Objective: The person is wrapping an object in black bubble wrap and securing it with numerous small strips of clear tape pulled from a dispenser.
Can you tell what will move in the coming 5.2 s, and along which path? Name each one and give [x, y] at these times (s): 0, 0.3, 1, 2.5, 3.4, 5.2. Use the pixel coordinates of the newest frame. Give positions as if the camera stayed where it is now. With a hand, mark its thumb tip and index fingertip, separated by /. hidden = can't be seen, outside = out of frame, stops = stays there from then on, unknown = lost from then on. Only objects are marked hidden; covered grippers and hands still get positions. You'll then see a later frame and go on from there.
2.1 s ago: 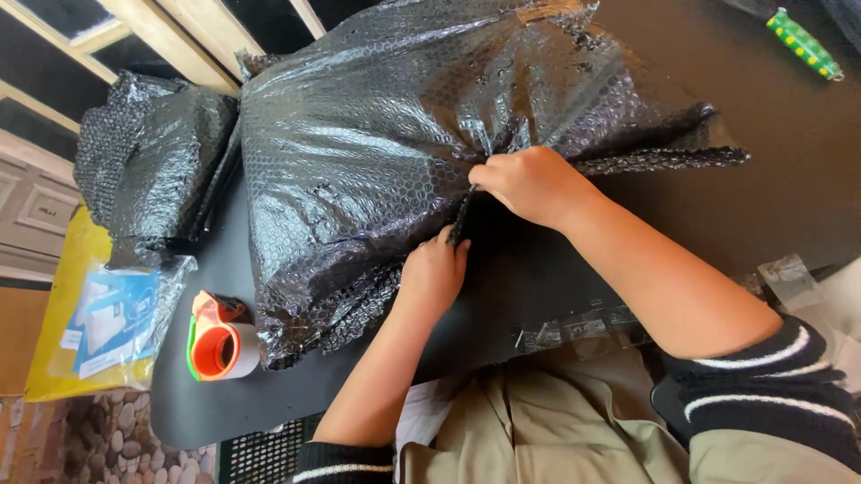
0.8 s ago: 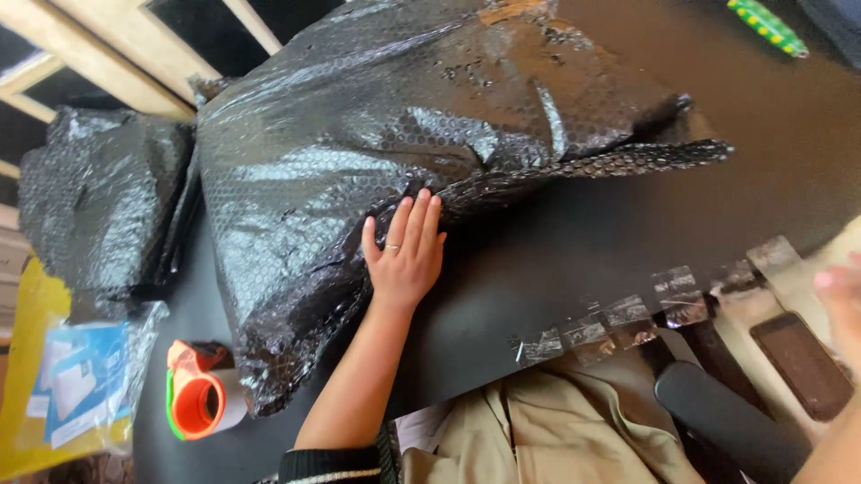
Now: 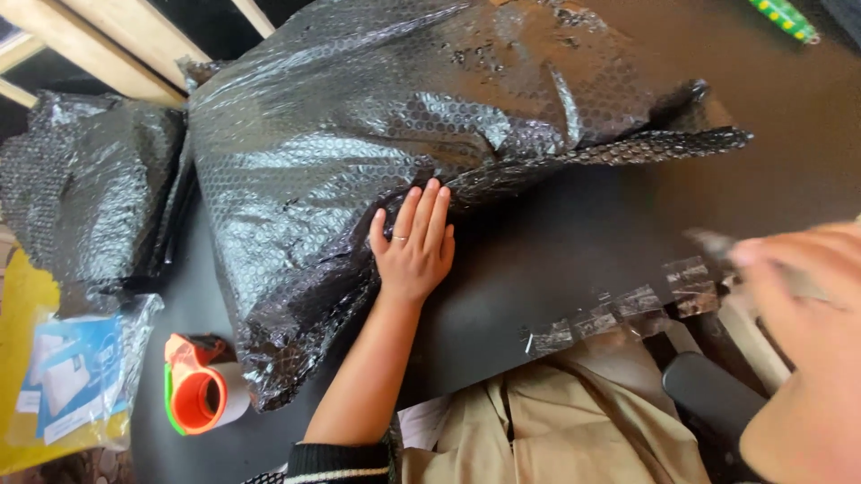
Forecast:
black bubble-wrapped package: [410, 141] [411, 140] [417, 128] [463, 127] [452, 127] [435, 126]
clear tape strip: [713, 245] [617, 222] [432, 178] [526, 143] stops
left hand: [449, 226]/[444, 191] [437, 228]/[428, 199] [440, 225]/[440, 195] [329, 359]/[323, 323] [402, 346]/[415, 317] [344, 318]/[343, 302]
right hand: [746, 244]/[736, 260] [482, 227]/[487, 227] [440, 198]/[439, 194] [468, 356]/[444, 341] [450, 330]/[451, 340] [796, 269]/[804, 264]

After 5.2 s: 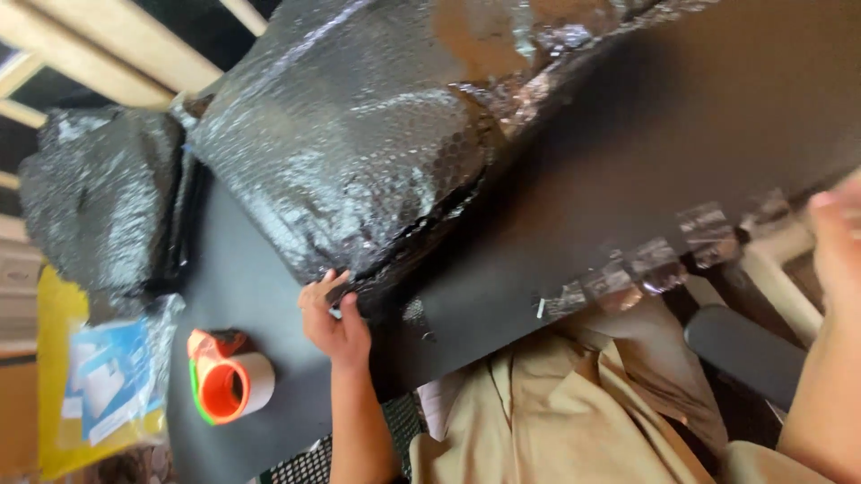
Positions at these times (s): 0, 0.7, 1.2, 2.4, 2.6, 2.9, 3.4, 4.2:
black bubble-wrapped package: [417, 94] [404, 102] [391, 101] [377, 101] [382, 98] [396, 77] [385, 116] [387, 121]
clear tape strip: [764, 212] [652, 221] hidden [320, 261] hidden hidden hidden hidden
left hand: [346, 295]/[344, 280] [347, 291]/[342, 280] [340, 280]/[337, 289] [338, 293]/[328, 288] [371, 290]/[346, 277] [370, 286]/[346, 266] [277, 282]/[230, 246] [517, 229]/[549, 217]
right hand: [819, 207]/[828, 201] [687, 220]/[675, 236] [354, 271]/[370, 276] [347, 268]/[343, 256] [348, 265]/[338, 257] [427, 176]/[411, 160] [698, 140]/[693, 121] [656, 213]/[675, 191]

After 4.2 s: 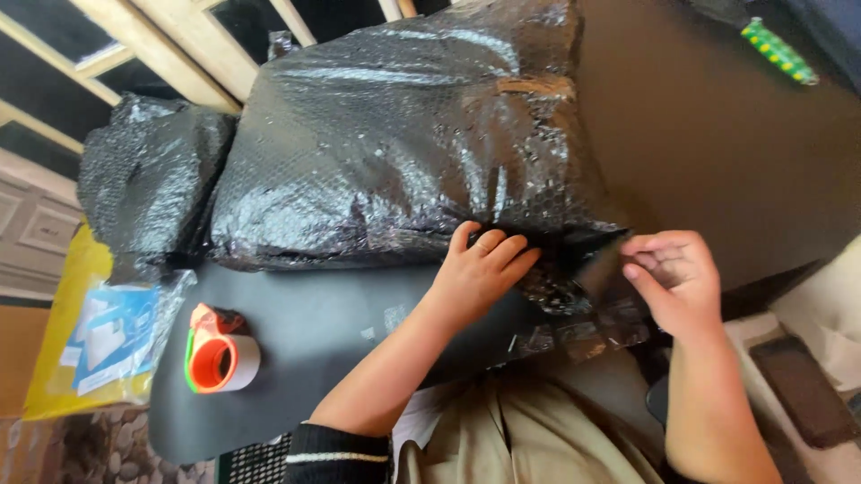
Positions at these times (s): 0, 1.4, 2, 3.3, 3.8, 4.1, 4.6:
clear tape strip: [624, 324] [624, 324] [624, 324] [551, 275] [537, 199] [538, 193] [534, 178]
left hand: [504, 258]/[532, 251] [531, 246]/[527, 231] [542, 263]/[542, 222] [518, 267]/[543, 229] [518, 268]/[543, 232] [525, 273]/[537, 230] [534, 268]/[542, 229]
right hand: [628, 267]/[645, 249] [551, 226]/[565, 232] [582, 220]/[589, 223] [568, 295]/[597, 286] [545, 215]/[554, 199] [543, 214]/[554, 189] [544, 218]/[527, 189]

